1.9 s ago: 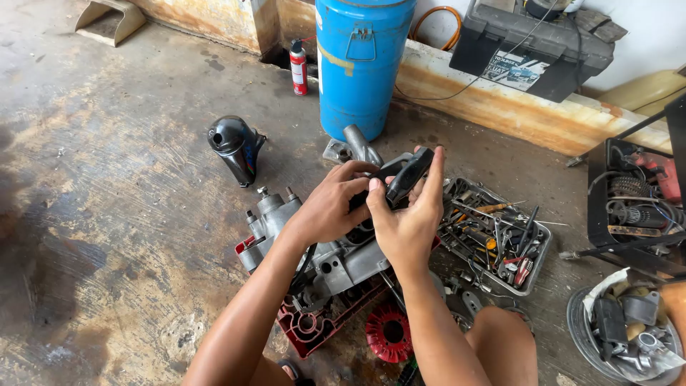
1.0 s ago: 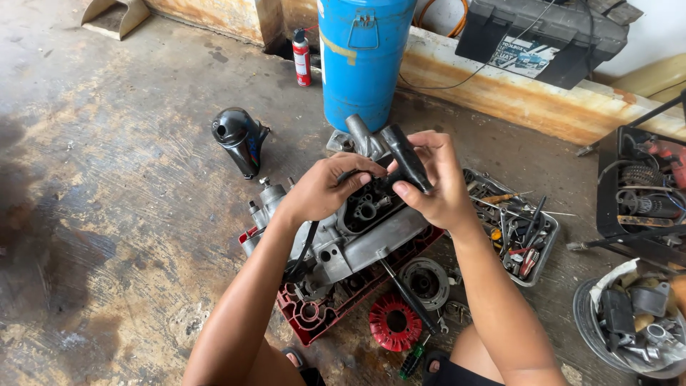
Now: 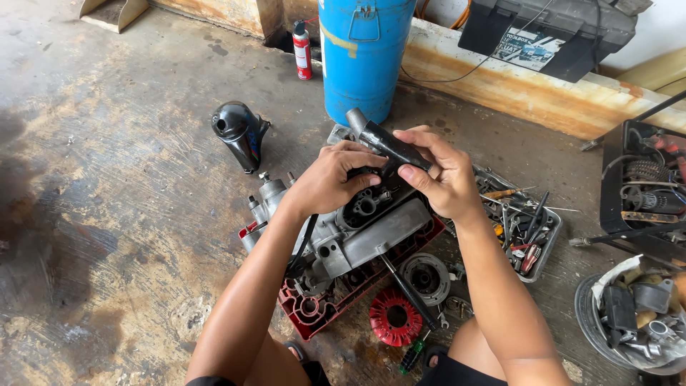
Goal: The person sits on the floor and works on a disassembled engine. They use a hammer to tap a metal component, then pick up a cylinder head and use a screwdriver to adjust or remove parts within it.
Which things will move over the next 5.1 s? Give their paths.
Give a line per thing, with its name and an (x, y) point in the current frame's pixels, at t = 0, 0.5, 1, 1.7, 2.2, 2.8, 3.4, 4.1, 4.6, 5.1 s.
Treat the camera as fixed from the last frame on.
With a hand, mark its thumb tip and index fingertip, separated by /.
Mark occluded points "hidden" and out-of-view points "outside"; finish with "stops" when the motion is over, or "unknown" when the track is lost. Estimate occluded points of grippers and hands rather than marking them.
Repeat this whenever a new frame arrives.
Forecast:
black T-handle socket wrench: (394, 149) (394, 153) (397, 161) (396, 159) (401, 160) (403, 154) (399, 152) (394, 166) (393, 166) (406, 166)
left hand: (377, 178)/(385, 166) (378, 182)/(379, 172) (377, 180)/(381, 171) (378, 182)/(377, 168) (378, 181)/(381, 168) (382, 184)/(379, 171) (379, 186)/(378, 172) stops
right hand: (402, 169)/(400, 138) (412, 168)/(401, 142) (422, 137)/(394, 120) (380, 178)/(407, 138) (396, 179)/(403, 141) (432, 143)/(424, 117) (381, 189)/(415, 140) (425, 141)/(417, 126) (372, 188)/(388, 166) (377, 178)/(381, 168)

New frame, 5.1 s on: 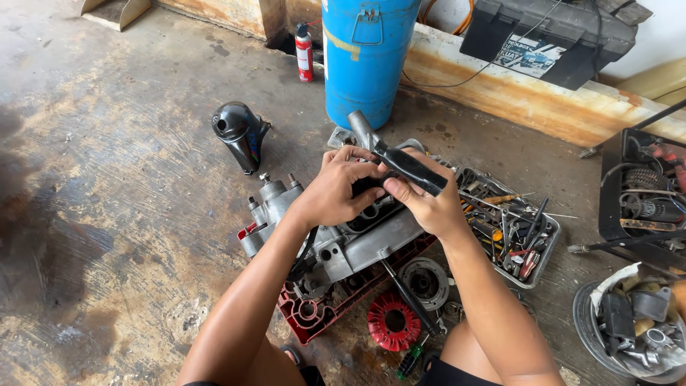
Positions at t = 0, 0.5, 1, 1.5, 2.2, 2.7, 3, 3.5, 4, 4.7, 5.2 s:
black T-handle socket wrench: (409, 169) (401, 160) (395, 166) (406, 173) (397, 160) (402, 169) (407, 171) (398, 158) (407, 171) (409, 162) (394, 172)

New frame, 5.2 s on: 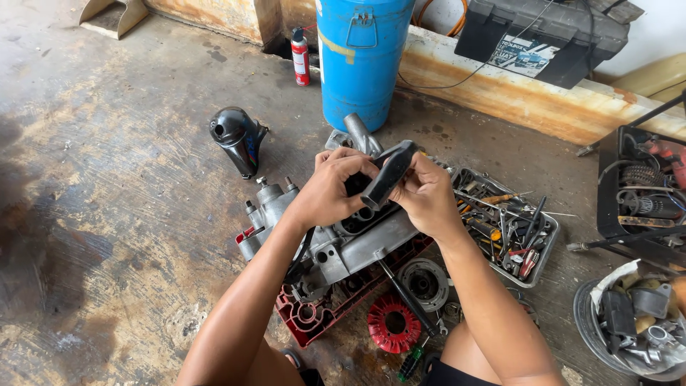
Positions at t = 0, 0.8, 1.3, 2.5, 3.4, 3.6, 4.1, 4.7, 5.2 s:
black T-handle socket wrench: (389, 175) (389, 161) (398, 172) (366, 130) (336, 143) (338, 143) (339, 142) (364, 130) (395, 141)
gray metal carburetor: (364, 213) (364, 213) (364, 213) (364, 213) (359, 198) (359, 198) (360, 197) (364, 211) (364, 211)
left hand: (379, 197)/(376, 179) (379, 197)/(372, 180) (379, 193)/(380, 180) (364, 165)/(360, 161) (344, 176)/(346, 158) (344, 175)/(347, 158) (346, 174)/(348, 158) (361, 167)/(366, 154) (381, 177)/(385, 161)
right hand: (377, 186)/(386, 172) (382, 186)/(374, 174) (376, 189)/(384, 163) (387, 152)/(385, 149) (373, 183)/(378, 183) (372, 185)/(377, 183) (368, 187)/(379, 183) (396, 153)/(388, 134) (386, 162)/(387, 152)

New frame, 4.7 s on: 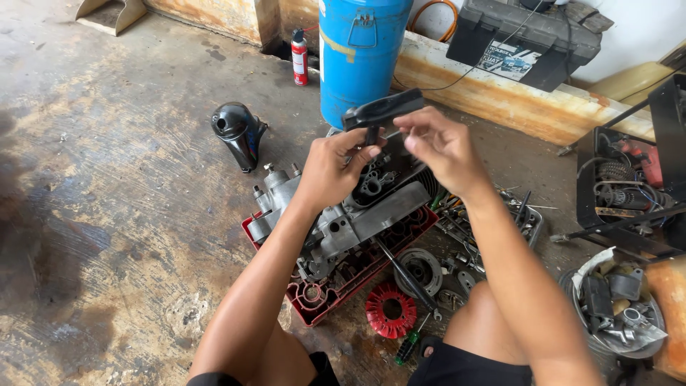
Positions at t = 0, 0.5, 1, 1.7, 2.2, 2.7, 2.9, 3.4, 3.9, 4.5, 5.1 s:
black T-handle socket wrench: (377, 116) (404, 128) (404, 132) (406, 147) (406, 138) (410, 147) (411, 146) (394, 147) (411, 156) (400, 144) (411, 143)
left hand: (374, 149)/(379, 138) (390, 161)/(394, 147) (385, 164)/(389, 151) (387, 168)/(384, 154) (384, 174)/(389, 160) (386, 175)/(387, 161) (383, 175)/(378, 163) (386, 172)/(382, 159) (387, 176)/(390, 162) (387, 176)/(387, 161) (388, 173)/(385, 157)
right hand: (405, 139)/(398, 121) (394, 149)/(396, 139) (382, 152)/(390, 139) (385, 153)/(390, 142) (390, 160)/(389, 151) (390, 157)/(394, 154) (384, 164)/(391, 153) (384, 165)/(393, 154) (387, 166)/(392, 158) (392, 162)/(390, 156) (387, 162)/(392, 146)

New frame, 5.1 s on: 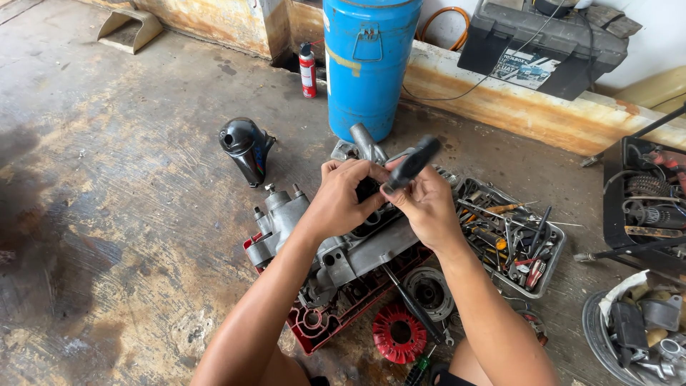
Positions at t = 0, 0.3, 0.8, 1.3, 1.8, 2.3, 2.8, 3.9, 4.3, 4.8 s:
black T-handle socket wrench: (409, 166) (394, 165) (402, 169) (392, 170) (383, 168) (346, 161) (335, 160) (340, 156) (331, 148) (325, 147)
gray metal carburetor: (373, 217) (373, 217) (373, 217) (373, 217) (373, 217) (366, 207) (362, 208) (360, 213) stops
left hand: (386, 198)/(383, 181) (386, 194)/(383, 185) (383, 191)/(385, 182) (389, 192)/(380, 176) (383, 181)/(372, 171) (364, 167)/(357, 160) (360, 165)/(354, 157) (360, 165)/(357, 156) (352, 160)/(350, 151) (349, 157)/(347, 148)
right hand: (385, 187)/(390, 169) (390, 182)/(384, 169) (395, 176)/(387, 173) (384, 181)/(395, 169) (398, 179)/(397, 183) (375, 188)/(377, 191) (383, 183)/(384, 189) (377, 195)/(375, 191) (381, 191)/(380, 188) (388, 183)/(386, 185)

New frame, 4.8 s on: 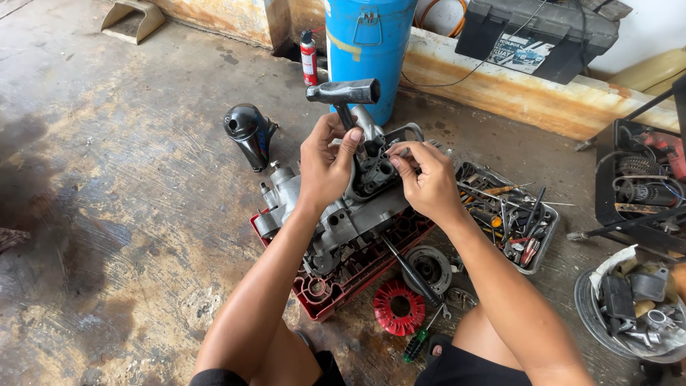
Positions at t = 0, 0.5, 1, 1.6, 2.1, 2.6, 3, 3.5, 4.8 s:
black T-handle socket wrench: (343, 99) (346, 91) (488, 159) (518, 286) (441, 274) (456, 321) (462, 328) (473, 322) (473, 322)
gray metal carburetor: (376, 166) (392, 141) (494, 220) (614, 274) (590, 264) (547, 247) (540, 237) (515, 266) (489, 316)
left hand: (357, 128)/(355, 120) (363, 123)/(362, 105) (464, 186)/(462, 153) (512, 314)/(506, 291) (435, 293)/(428, 282) (450, 338)/(443, 334) (456, 345)/(446, 339) (469, 246)/(489, 264) (449, 270)/(468, 287)
right hand: (393, 154)/(391, 155) (412, 127)/(410, 132) (511, 202)/(510, 196) (626, 265)/(627, 261) (595, 261)/(593, 255) (554, 245)/(552, 245) (549, 245)/(545, 247) (526, 261)/(526, 263) (506, 299)/(495, 268)

